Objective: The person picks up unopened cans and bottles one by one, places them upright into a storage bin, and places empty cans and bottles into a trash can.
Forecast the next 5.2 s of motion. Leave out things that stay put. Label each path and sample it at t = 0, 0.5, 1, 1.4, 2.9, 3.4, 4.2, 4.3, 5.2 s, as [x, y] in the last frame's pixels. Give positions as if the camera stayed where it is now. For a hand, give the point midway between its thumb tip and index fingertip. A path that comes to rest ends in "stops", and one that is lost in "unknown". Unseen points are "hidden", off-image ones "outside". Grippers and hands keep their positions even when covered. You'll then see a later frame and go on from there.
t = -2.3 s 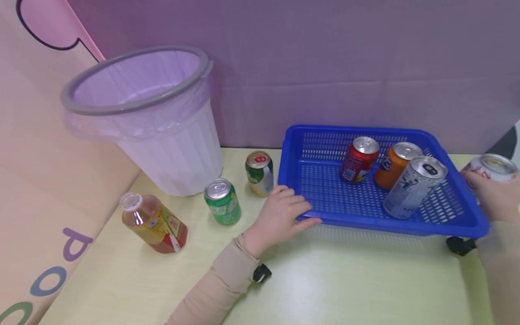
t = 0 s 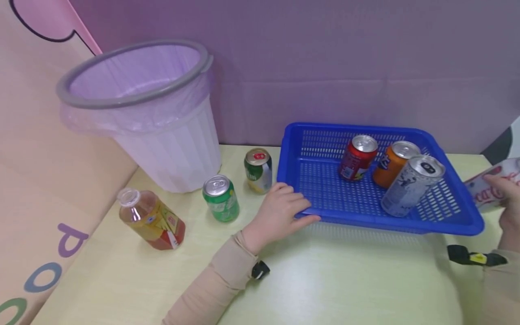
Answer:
silver Coca-Cola can: [495, 184] [496, 184] [496, 180] [490, 177] [477, 177] [448, 184] [399, 187] [395, 188] [385, 188]
right hand: [495, 171] [510, 164] [513, 157] [501, 157] [474, 163] [439, 168] [393, 175] [389, 176] [378, 180]

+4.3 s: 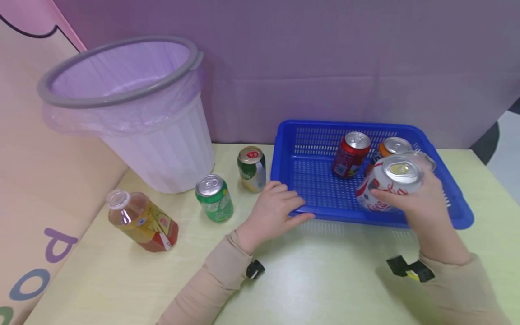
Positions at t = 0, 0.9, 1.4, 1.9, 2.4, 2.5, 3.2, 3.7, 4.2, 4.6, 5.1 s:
silver Coca-Cola can: [388, 184] [378, 185] [371, 185] [358, 183] [353, 183] stops
right hand: [382, 173] [371, 177] [365, 180] [354, 179] [351, 175] stops

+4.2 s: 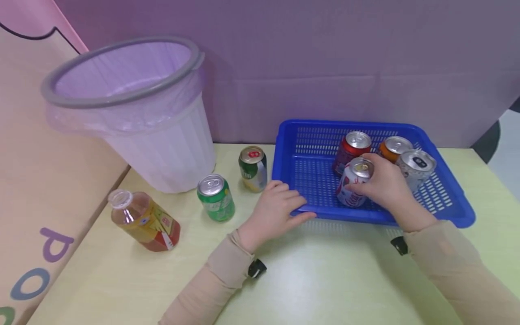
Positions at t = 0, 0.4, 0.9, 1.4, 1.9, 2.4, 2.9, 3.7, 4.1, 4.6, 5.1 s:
left hand: [310, 213] [310, 213] [309, 213] [310, 213] [310, 213] [310, 213] [310, 213] [310, 212] [310, 212] [303, 197] [266, 157]
right hand: [355, 173] [354, 173] [355, 173] [353, 170] [359, 170] [363, 183] [354, 202] [355, 215] stops

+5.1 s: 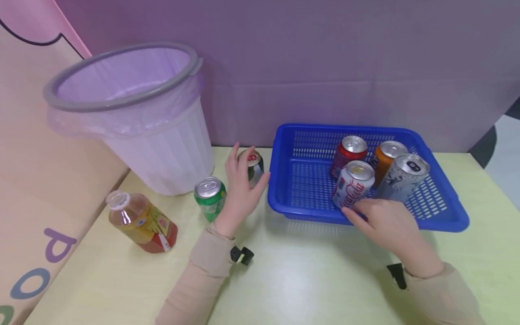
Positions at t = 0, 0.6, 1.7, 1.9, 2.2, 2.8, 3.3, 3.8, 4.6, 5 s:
green and gold can: [253, 170] [251, 171] [251, 170] [251, 170] [251, 170] [252, 171] [253, 171] [252, 168] [249, 161] [246, 156]
left hand: [263, 160] [250, 158] [254, 162] [254, 163] [254, 164] [255, 166] [256, 166] [257, 163] [254, 155] [253, 150]

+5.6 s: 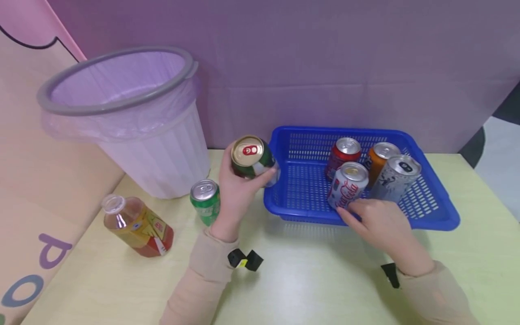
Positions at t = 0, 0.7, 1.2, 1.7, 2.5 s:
green and gold can: [255, 162] [272, 167] [283, 173] [287, 169] hidden
left hand: [262, 156] [279, 162] [290, 168] [294, 163] unknown

